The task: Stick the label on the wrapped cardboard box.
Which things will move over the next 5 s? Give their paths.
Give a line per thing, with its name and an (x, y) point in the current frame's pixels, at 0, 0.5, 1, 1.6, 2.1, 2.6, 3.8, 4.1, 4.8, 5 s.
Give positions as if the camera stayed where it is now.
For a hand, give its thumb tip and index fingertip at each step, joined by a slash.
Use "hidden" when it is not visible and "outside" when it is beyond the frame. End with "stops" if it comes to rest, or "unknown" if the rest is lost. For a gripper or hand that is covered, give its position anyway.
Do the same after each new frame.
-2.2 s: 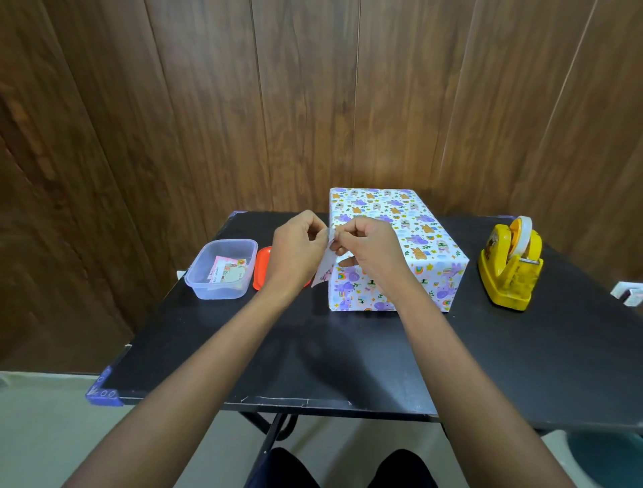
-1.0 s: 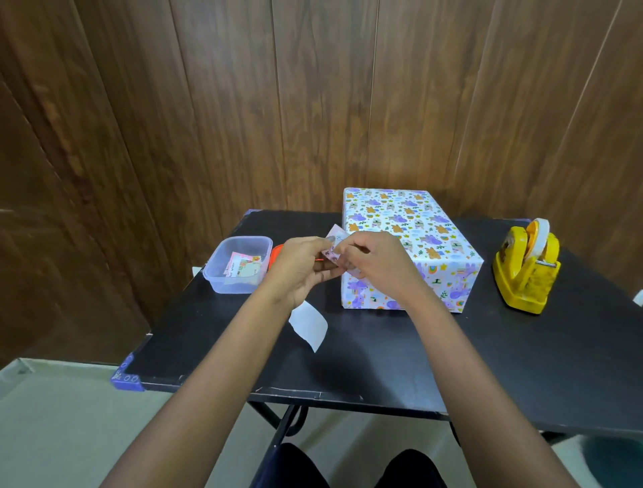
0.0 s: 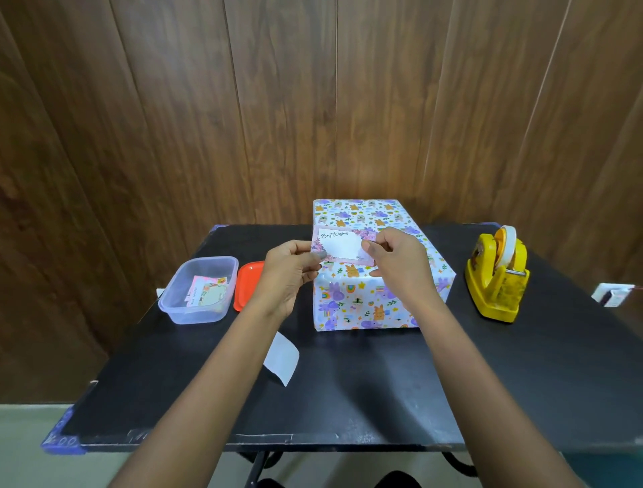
pink Best Wishes label: (343, 244) (348, 240) (353, 230) (368, 216) (375, 205) (376, 204) (374, 210) stops
left hand: (324, 254)/(324, 250) (320, 251)/(317, 252) (327, 244)/(327, 243) (350, 224)/(342, 224) (351, 207)/(351, 204) (349, 202)/(353, 202) (356, 211)/(359, 203) (356, 214)/(359, 205) (298, 218)/(310, 225) (261, 248)/(273, 253)
right hand: (367, 238)/(377, 255) (372, 233)/(381, 247) (376, 230)/(384, 239) (388, 217)/(388, 219) (391, 212)/(395, 210) (390, 210)/(392, 210) (380, 219)/(389, 210) (380, 221)/(386, 214) (382, 225)/(365, 223) (343, 249)/(326, 249)

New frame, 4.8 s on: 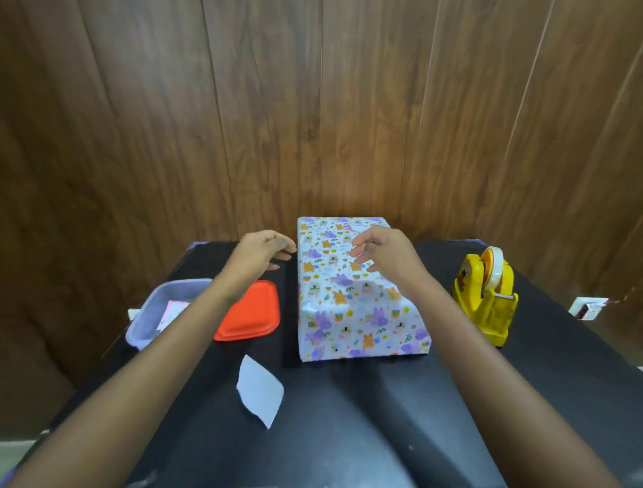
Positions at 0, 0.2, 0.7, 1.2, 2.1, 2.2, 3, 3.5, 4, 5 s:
orange plastic lid: (249, 311) (249, 311) (249, 311) (250, 298) (193, 275) (178, 279) (185, 304) (199, 290) (213, 274) (207, 264)
clear plastic container with labels: (166, 313) (166, 313) (166, 313) (166, 313) (166, 313) (166, 313) (187, 337) (199, 325) (215, 295) (204, 289)
left hand: (284, 239)/(297, 247) (245, 272)/(258, 278) (185, 315)/(194, 317) (188, 321)/(199, 323) (163, 284)/(160, 271) (143, 284)/(141, 266) (151, 310)/(149, 320) (168, 294)/(168, 285) (201, 277)/(179, 280) (196, 252)/(192, 263)
right hand: (372, 247)/(354, 245) (332, 274)/(315, 274) (251, 327)/(249, 323) (250, 318)/(237, 304) (220, 275)/(224, 264) (212, 288)/(217, 282) (211, 314)/(212, 319) (232, 245)/(227, 275) (251, 216)/(246, 252) (234, 272)/(226, 268)

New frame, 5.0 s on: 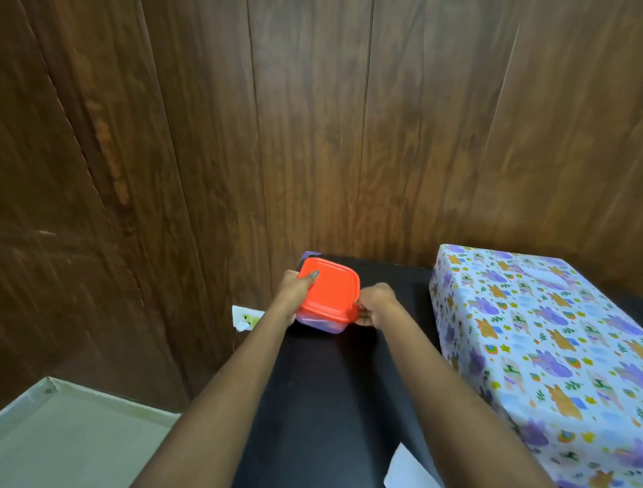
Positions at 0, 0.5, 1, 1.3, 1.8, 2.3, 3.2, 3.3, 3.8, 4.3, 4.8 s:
orange plastic lid: (329, 289) (332, 258) stops
clear plastic container with labels: (323, 319) (331, 280) stops
gift-wrapped box: (548, 357) (548, 357) (548, 357) (548, 357) (526, 350) (506, 320) stops
left hand: (319, 274)/(311, 283) (319, 265)/(311, 260) (325, 246)/(332, 243) (459, 330)/(456, 315) (528, 416)/(509, 351) (488, 352)/(485, 310) outside outside outside outside (516, 446)/(514, 430)
right hand: (359, 305)/(351, 299) (358, 263)/(356, 264) (382, 235)/(374, 239) (510, 276)/(509, 285) outside/(642, 387) (615, 387)/(602, 338) outside outside outside outside outside

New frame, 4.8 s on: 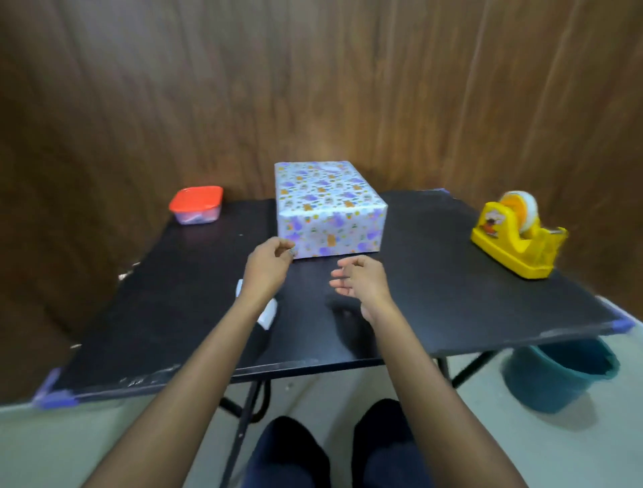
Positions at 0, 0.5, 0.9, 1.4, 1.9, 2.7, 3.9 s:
white backing paper: (261, 308) (263, 290) (297, 250) (339, 219) (441, 189) (613, 219) hidden
left hand: (291, 250)/(294, 246) (250, 277)/(241, 272) (286, 251)/(279, 237) (322, 219)/(325, 208) (425, 180)/(437, 174) (582, 188)/(599, 182) (547, 311)/(556, 309)
right hand: (348, 271)/(338, 266) (262, 291)/(261, 287) (297, 253)/(299, 249) (348, 218)/(343, 205) (449, 185)/(449, 173) (625, 213)/(629, 205) (580, 334)/(575, 340)

